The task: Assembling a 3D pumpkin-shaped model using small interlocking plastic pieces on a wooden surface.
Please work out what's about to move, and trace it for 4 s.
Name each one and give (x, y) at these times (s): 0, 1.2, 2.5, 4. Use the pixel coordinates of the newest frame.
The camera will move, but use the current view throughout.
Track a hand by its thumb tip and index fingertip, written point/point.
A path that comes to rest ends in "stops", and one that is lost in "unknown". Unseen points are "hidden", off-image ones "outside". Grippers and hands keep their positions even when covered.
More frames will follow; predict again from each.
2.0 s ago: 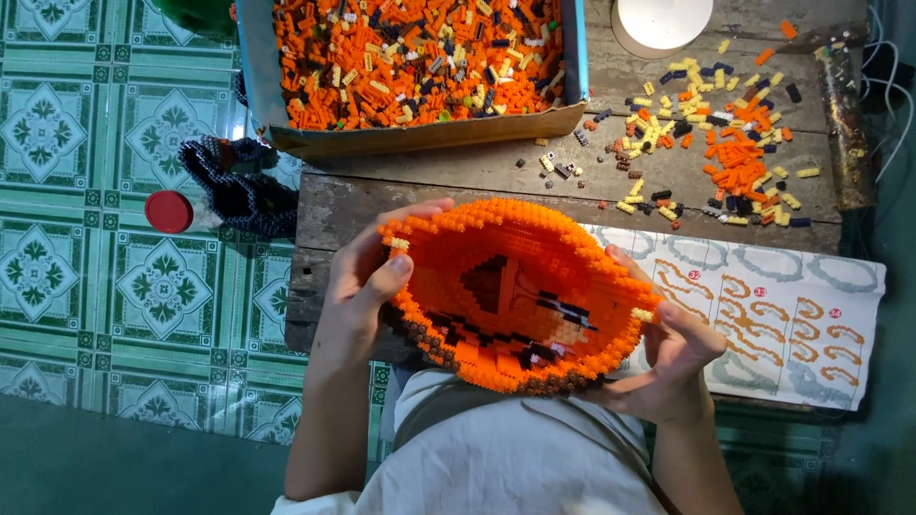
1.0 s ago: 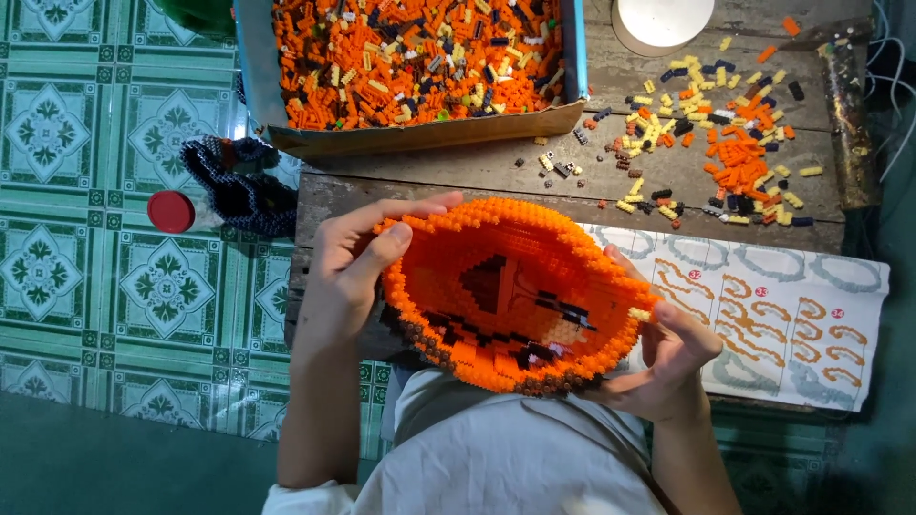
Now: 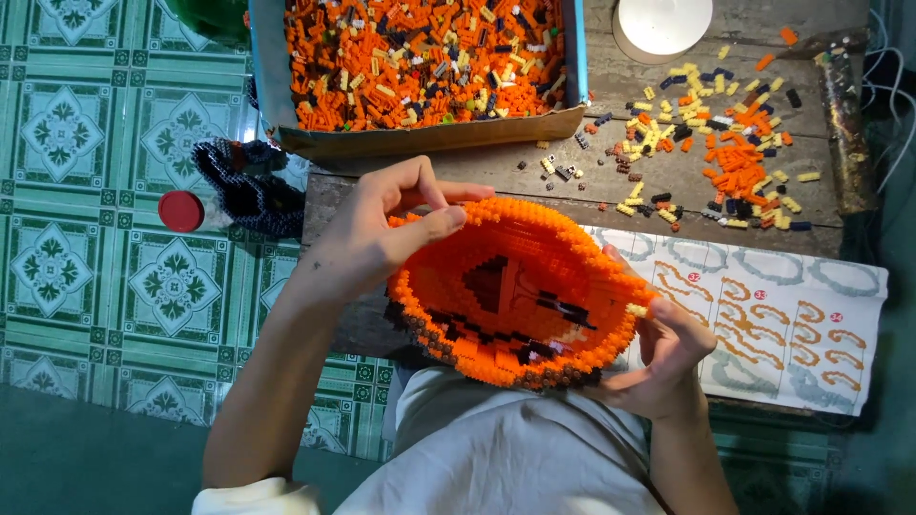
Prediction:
left hand: (456, 221)/(426, 223) (539, 217)/(526, 218) (596, 249)/(565, 231) (612, 297)/(611, 227)
right hand: (562, 383)/(655, 312) (565, 378)/(658, 316) (558, 385)/(660, 319) (566, 374)/(702, 309)

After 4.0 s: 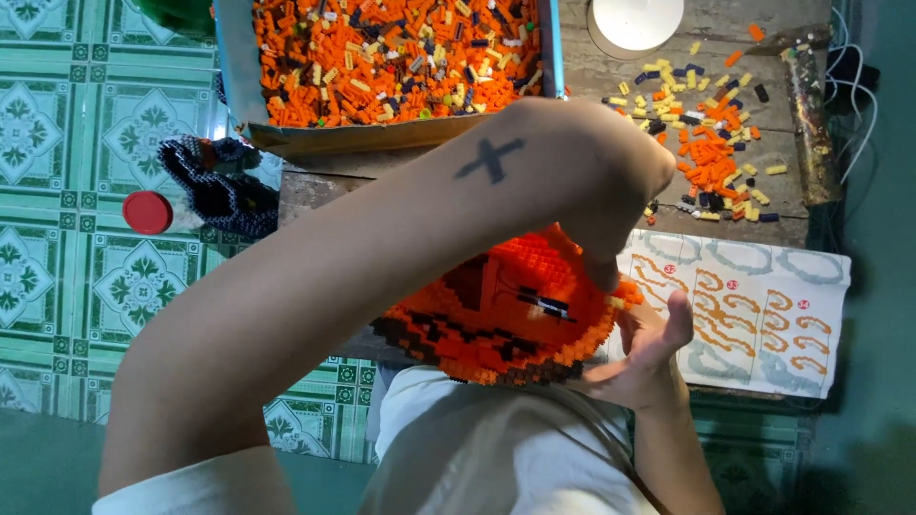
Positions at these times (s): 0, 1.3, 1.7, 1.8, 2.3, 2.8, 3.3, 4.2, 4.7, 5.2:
hollow orange brick model: (498, 296) (489, 295) (493, 298) (494, 299) (491, 299) (492, 300) (486, 298) stops
left hand: (590, 290)/(587, 221) (574, 281)/(572, 245) (579, 278)/(567, 219) (579, 283)/(587, 212) (573, 284)/(589, 217) (613, 296)/(616, 277) (616, 316)/(597, 285) (629, 315)/(583, 276) (615, 319)/(607, 265) (580, 360)/(607, 276)
right hand: (547, 368)/(676, 298) (548, 357)/(664, 296) (545, 358)/(658, 293) (544, 358)/(659, 292) (541, 355)/(656, 283) (540, 367)/(669, 282) (541, 363)/(668, 285) (543, 370)/(669, 290) (560, 362)/(662, 310) (566, 345)/(674, 291)

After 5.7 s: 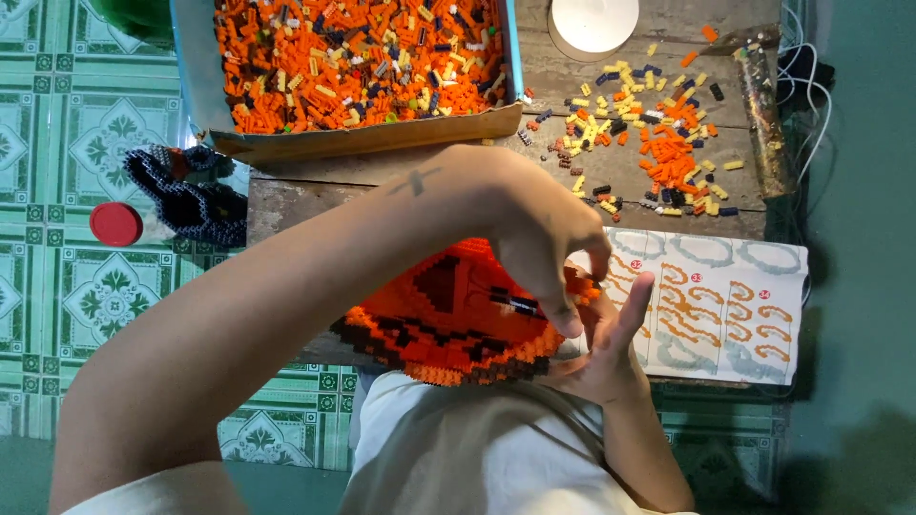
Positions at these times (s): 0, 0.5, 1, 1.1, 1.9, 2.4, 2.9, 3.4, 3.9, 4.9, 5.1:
hollow orange brick model: (458, 298) (453, 297) (451, 299) (453, 298) (454, 297) (461, 295) (461, 263) (474, 250) (523, 256) (540, 259) (539, 262)
left hand: (568, 339)/(589, 285) (584, 285)/(553, 285) (588, 308)/(587, 266) (558, 359)/(598, 257) (543, 373)/(554, 290) (551, 371)/(577, 269) (439, 367)/(425, 270) (437, 312)/(378, 212) (463, 352)/(359, 197) (404, 262)/(426, 187) (408, 273)/(425, 183)
right hand: (531, 370)/(622, 318) (525, 367)/(638, 290) (525, 352)/(643, 288) (533, 342)/(642, 291) (526, 342)/(646, 288) (520, 358)/(634, 265) (527, 340)/(555, 224) (544, 307)/(555, 188) (582, 320)/(611, 223) (565, 301)/(582, 245) (565, 301)/(583, 247)

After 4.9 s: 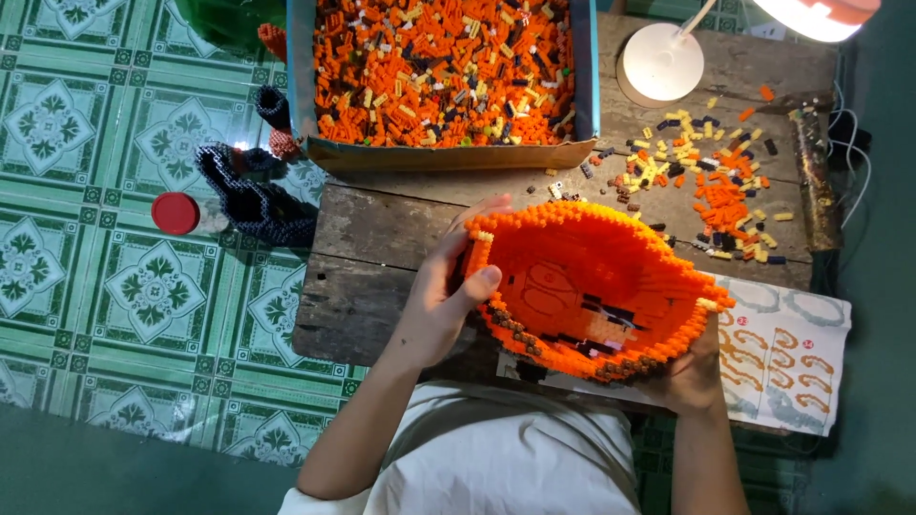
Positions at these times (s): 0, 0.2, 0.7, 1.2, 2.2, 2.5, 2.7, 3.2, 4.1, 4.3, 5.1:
left hand: (501, 274)/(515, 212) (507, 284)/(514, 209) (516, 297)/(514, 212) (523, 310)/(511, 208) (549, 346)/(489, 213) (551, 350)/(519, 223) (539, 346)/(530, 249) (540, 365)/(551, 346) stops
right hand: (597, 338)/(618, 285) (597, 338)/(619, 288) (603, 341)/(626, 294) (601, 341)/(627, 300) (610, 366)/(655, 315) (614, 384)/(666, 333) (614, 391)/(672, 341) (570, 395)/(569, 373) (591, 401)/(585, 377) (593, 399)/(586, 374) (594, 386)/(591, 374)

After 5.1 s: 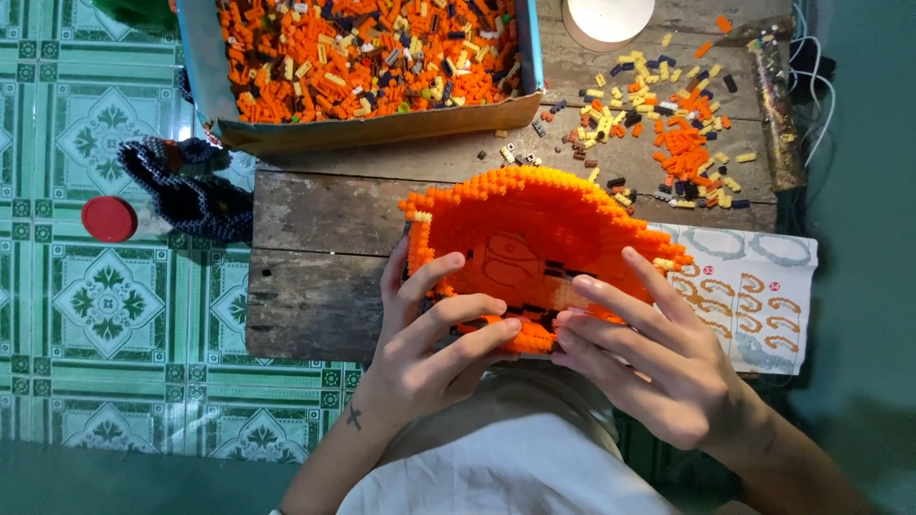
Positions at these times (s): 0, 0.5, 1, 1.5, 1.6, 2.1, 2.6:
hollow orange brick model: (538, 263) (532, 266) (531, 266) (531, 266) (529, 266) (532, 267) (558, 278)
left hand: (508, 343)/(512, 325) (511, 344)/(509, 327) (512, 345)/(511, 329) (513, 348)/(511, 330) (512, 349)/(510, 328) (473, 351)/(398, 221) (501, 341)/(436, 211)
right hand: (566, 359)/(562, 349) (589, 356)/(579, 348) (587, 365)/(596, 331) (603, 349)/(599, 339) (601, 353)/(599, 339) (583, 355)/(644, 235) (641, 321)/(642, 229)

